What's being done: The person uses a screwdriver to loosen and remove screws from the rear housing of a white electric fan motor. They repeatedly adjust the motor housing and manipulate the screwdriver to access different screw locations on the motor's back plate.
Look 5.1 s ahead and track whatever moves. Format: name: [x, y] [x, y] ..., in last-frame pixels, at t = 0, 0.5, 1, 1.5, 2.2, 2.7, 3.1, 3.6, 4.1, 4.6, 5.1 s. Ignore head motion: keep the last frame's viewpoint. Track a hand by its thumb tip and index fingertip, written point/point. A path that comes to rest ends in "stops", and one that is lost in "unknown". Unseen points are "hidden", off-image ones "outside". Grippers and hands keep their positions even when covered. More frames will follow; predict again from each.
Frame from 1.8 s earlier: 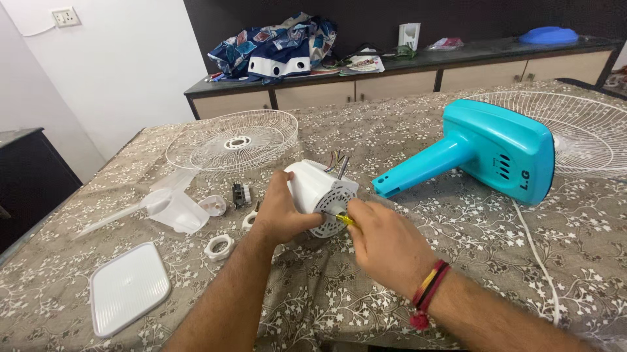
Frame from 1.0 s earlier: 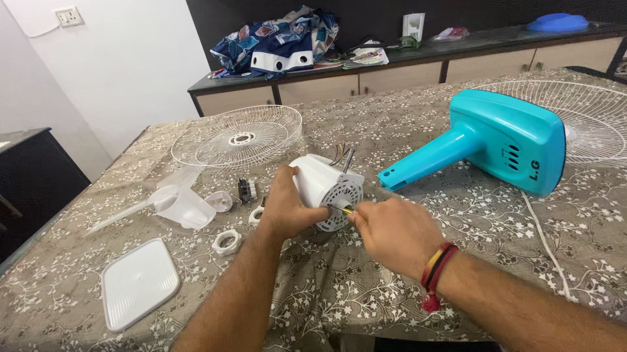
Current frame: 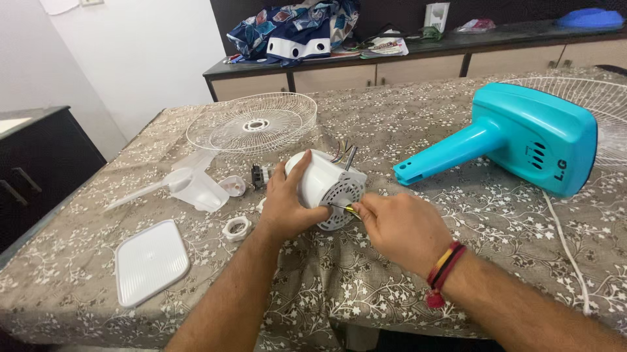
white fan motor: [328, 187] [325, 186] [326, 188] [327, 188] [329, 186] [332, 180] [327, 168] [335, 171] [332, 169] [331, 181] [331, 179]
yellow-handled screwdriver: [351, 209] [350, 206] [350, 210] [348, 211] [368, 206] [361, 203] [346, 197] [352, 210] [357, 223] [363, 236] [375, 171]
left hand: [324, 218]/[307, 153] [325, 216]/[306, 153] [326, 215]/[306, 152] [327, 214]/[306, 152] [327, 205]/[311, 155] [334, 194]/[316, 168] [324, 172]/[327, 147] [333, 167]/[345, 145] [339, 167]/[332, 149] [335, 161]/[328, 149] [336, 173]/[331, 149]
right hand: [359, 209]/[372, 215] [355, 205]/[371, 210] [356, 204]/[365, 212] [353, 211]/[357, 217] [356, 220]/[356, 217] [348, 213]/[351, 215] [339, 202]/[338, 201] [341, 197]/[341, 201] [340, 201]/[344, 210] [354, 212]/[337, 229] [349, 177]/[347, 173]

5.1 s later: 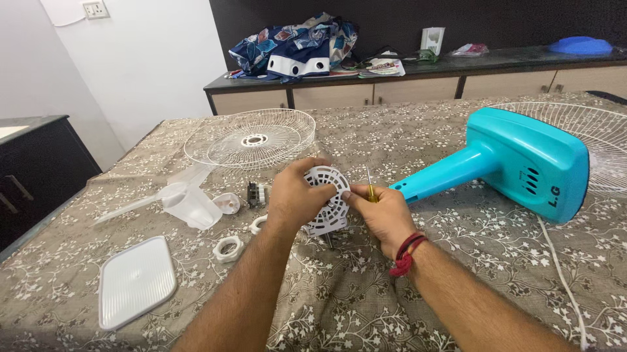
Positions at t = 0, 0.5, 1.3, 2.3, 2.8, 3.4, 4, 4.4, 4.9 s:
yellow-handled screwdriver: [371, 190] [367, 184] [368, 185] [332, 196] [330, 198] [343, 199] [351, 192] [355, 158] [337, 166]
left hand: [332, 191]/[327, 167] [327, 189]/[325, 167] [325, 188]/[324, 168] [333, 187]/[328, 169] [336, 185]/[328, 165] [335, 187]/[329, 170] [323, 188]/[315, 169] [315, 184]/[318, 161] [310, 180]/[318, 164]
right hand: [346, 195]/[343, 190] [335, 195]/[347, 196] [367, 201]/[363, 190] [332, 204]/[337, 167] [333, 208]/[329, 166] [340, 205]/[336, 186] [340, 195]/[344, 186] [333, 173]/[335, 177] [326, 186]/[331, 187]

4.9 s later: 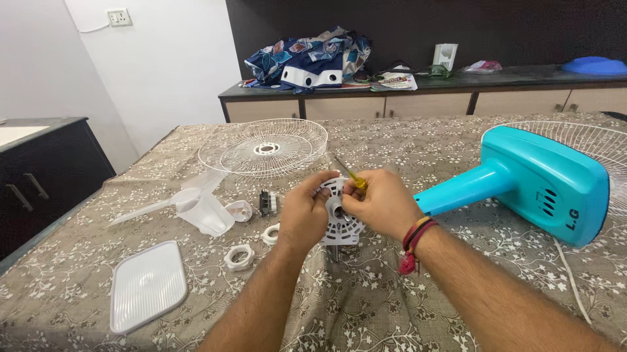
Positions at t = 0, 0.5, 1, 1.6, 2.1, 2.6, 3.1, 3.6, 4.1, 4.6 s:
yellow-handled screwdriver: [356, 179] [351, 176] [351, 181] [355, 187] [361, 199] [352, 212] [351, 214] [352, 214] [349, 212] [348, 177]
right hand: [343, 198]/[348, 200] [345, 192]/[352, 197] [346, 192]/[351, 191] [345, 197]/[350, 189] [351, 200]/[348, 193] [363, 199]/[342, 187] [361, 203]/[350, 193] [360, 200]/[346, 192] [359, 203]/[349, 193] [346, 192]/[348, 186]

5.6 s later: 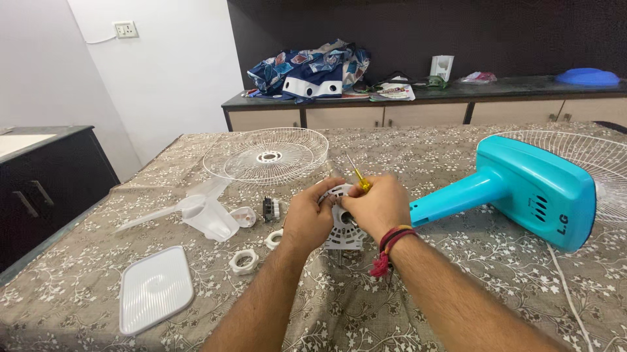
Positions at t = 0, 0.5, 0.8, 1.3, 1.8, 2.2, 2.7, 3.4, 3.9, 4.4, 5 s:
yellow-handled screwdriver: [362, 181] [368, 180] [369, 182] [371, 180] [370, 175] [364, 174] [366, 195] [371, 204] [365, 204] [355, 202] [356, 202]
right hand: [344, 201]/[354, 201] [344, 199]/[350, 198] [345, 200]/[353, 202] [349, 198]/[355, 198] [346, 201]/[358, 200] [343, 199]/[357, 196] [372, 198]/[363, 213] [363, 207]/[362, 199] [359, 208]/[361, 206] [365, 216]/[367, 196] [365, 205]/[351, 188]

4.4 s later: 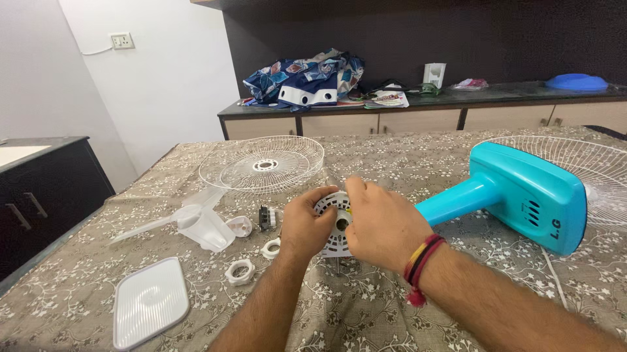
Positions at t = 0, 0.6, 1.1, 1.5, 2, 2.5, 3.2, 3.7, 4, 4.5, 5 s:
right hand: [360, 223]/[361, 202] [359, 212]/[345, 195] [365, 214]/[351, 198] [353, 216]/[358, 196] [344, 208]/[361, 201] [358, 208]/[357, 194] [365, 218]/[359, 204] [347, 210]/[357, 197] [369, 212]/[366, 208] [363, 215]/[351, 205] [372, 215]/[352, 199]

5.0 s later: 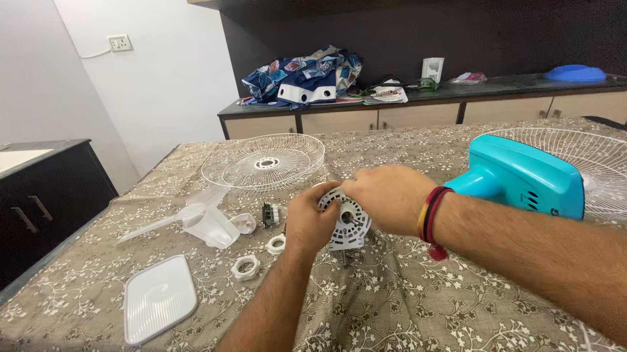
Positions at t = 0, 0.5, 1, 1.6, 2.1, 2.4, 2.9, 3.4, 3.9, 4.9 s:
right hand: [374, 209]/[355, 194] [373, 213]/[378, 212] [369, 206]/[355, 197] [360, 210]/[365, 202] [362, 209]/[368, 206] [366, 212]/[357, 198] [364, 201]/[369, 199] [367, 209]/[365, 203] [368, 206]/[360, 193] [365, 215]/[372, 216]

